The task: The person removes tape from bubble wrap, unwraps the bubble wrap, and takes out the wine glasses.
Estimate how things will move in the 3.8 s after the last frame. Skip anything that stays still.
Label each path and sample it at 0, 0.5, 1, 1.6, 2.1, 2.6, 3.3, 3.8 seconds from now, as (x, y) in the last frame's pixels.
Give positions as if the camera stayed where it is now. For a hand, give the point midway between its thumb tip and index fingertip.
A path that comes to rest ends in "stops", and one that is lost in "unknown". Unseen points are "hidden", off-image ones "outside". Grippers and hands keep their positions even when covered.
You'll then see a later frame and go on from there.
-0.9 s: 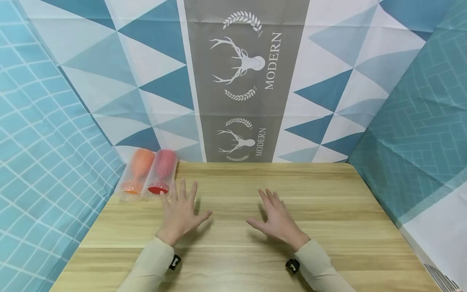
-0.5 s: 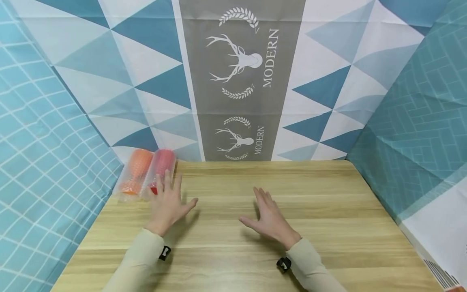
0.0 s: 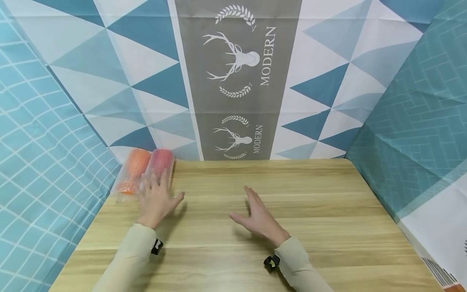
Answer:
bubble-wrapped red wine glass: (160, 168) (159, 170) (160, 169) (161, 170) (165, 174) (175, 182) (192, 192) (207, 200)
left hand: (168, 183) (159, 187) (155, 182) (156, 184) (165, 191) (175, 200) (193, 211) (209, 223)
right hand: (234, 201) (227, 205) (222, 208) unknown

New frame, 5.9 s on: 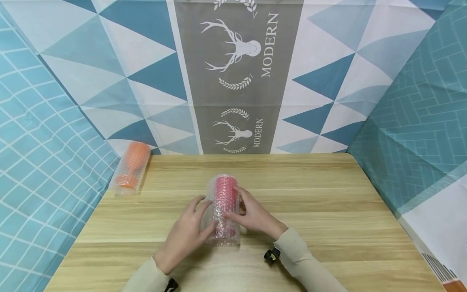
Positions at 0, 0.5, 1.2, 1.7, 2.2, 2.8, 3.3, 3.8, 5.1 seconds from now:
bubble-wrapped red wine glass: (225, 209) (232, 210) (230, 213) (235, 218) (238, 221) (235, 228) stops
left hand: (211, 213) (223, 215) (229, 221) (239, 231) (238, 227) (225, 206) (231, 206) (233, 206) (237, 207)
right hand: (226, 200) (233, 202) (234, 208) (238, 191) (237, 194) (234, 198) (237, 198) (244, 198) (242, 200)

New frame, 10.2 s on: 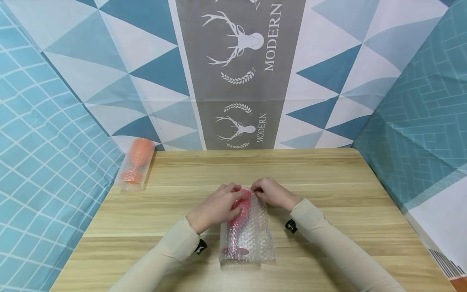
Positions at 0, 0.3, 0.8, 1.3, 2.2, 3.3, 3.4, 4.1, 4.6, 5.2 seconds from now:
left hand: (241, 204) (240, 204) (239, 204) (238, 204) (237, 203) (237, 204) (236, 204) (235, 202) (234, 202) (231, 198)

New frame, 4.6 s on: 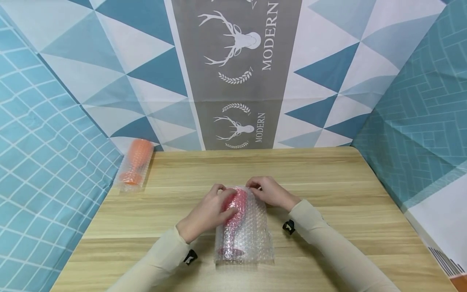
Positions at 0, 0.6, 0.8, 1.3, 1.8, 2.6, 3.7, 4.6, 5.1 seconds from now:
right hand: (244, 191) (245, 192) (245, 192) (247, 191) (250, 189) (253, 187) (246, 187) (251, 184) (252, 184)

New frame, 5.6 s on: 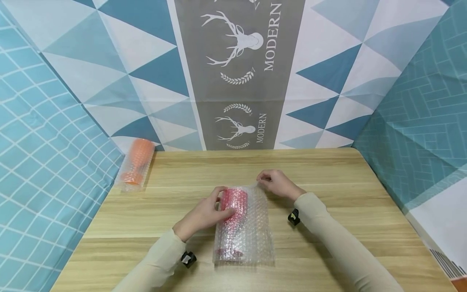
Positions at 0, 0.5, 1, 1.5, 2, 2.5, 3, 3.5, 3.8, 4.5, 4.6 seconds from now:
right hand: (254, 183) (246, 183) (246, 191) (246, 195) (243, 190) (244, 185) (244, 184) (246, 183) (244, 183) (242, 191) (243, 190)

